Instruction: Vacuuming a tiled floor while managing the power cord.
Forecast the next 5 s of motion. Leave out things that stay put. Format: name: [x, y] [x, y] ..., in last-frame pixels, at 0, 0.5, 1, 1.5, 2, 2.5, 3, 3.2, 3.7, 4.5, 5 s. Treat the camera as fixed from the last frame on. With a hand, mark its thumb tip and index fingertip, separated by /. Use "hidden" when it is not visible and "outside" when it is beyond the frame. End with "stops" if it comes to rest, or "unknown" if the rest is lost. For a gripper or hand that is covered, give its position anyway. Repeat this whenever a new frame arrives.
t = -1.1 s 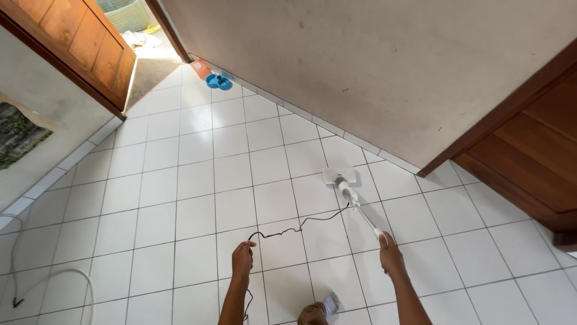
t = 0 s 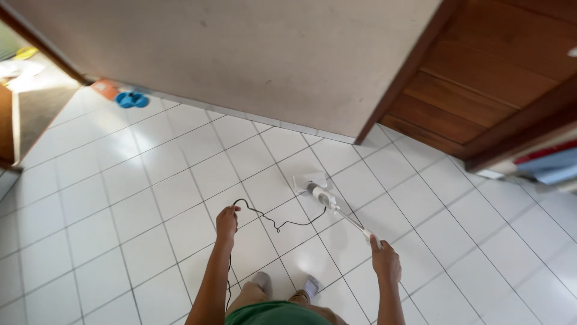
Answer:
white stick vacuum cleaner: [325, 198] [334, 234] [339, 216] [357, 165] [380, 147] [391, 184] [421, 165] [445, 151] [454, 158] [450, 186] [470, 181]
black power cord: [270, 220] [270, 222] [265, 216] [287, 193] [327, 144] [356, 142] [382, 127] [399, 119] [407, 120] [445, 126] [438, 126]
left hand: [232, 206]/[241, 211] [239, 196]/[246, 202] [238, 194]/[245, 200] [253, 196]/[260, 202] [309, 137]/[312, 145] [354, 110]/[354, 118] [376, 108]/[375, 116] [385, 109]/[383, 117] [408, 99]/[405, 106] [452, 101]/[447, 109] [444, 100]/[439, 108]
right hand: [371, 235]/[375, 247] [370, 268]/[373, 279] [362, 261]/[365, 270] [375, 206]/[381, 214] [406, 188]/[410, 197] [406, 226]/[407, 241] [414, 206]/[412, 219] [422, 185]/[423, 195] [433, 192]/[443, 199] [429, 207]/[430, 220] [441, 208]/[438, 223]

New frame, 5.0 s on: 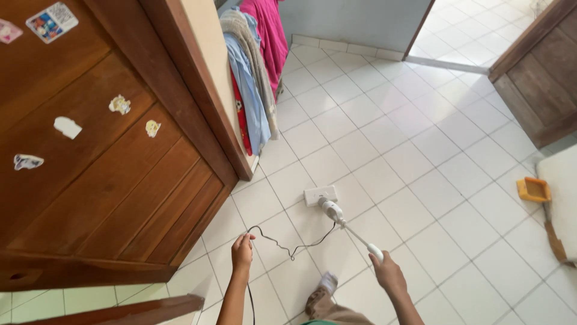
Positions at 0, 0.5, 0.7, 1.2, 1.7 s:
white stick vacuum cleaner: [334, 212] [338, 192] [341, 180] [341, 161] [328, 151]
black power cord: [278, 244] [295, 213] [304, 207] [326, 195] [314, 202]
left hand: [247, 235]/[255, 240] [271, 209]/[280, 213] [286, 199]/[293, 204] [305, 190]/[313, 194] [301, 212]/[309, 214]
right hand: [371, 254]/[382, 253] [378, 221]/[379, 211] [385, 206]/[385, 196] [389, 173]/[383, 164] [365, 157]/[362, 150]

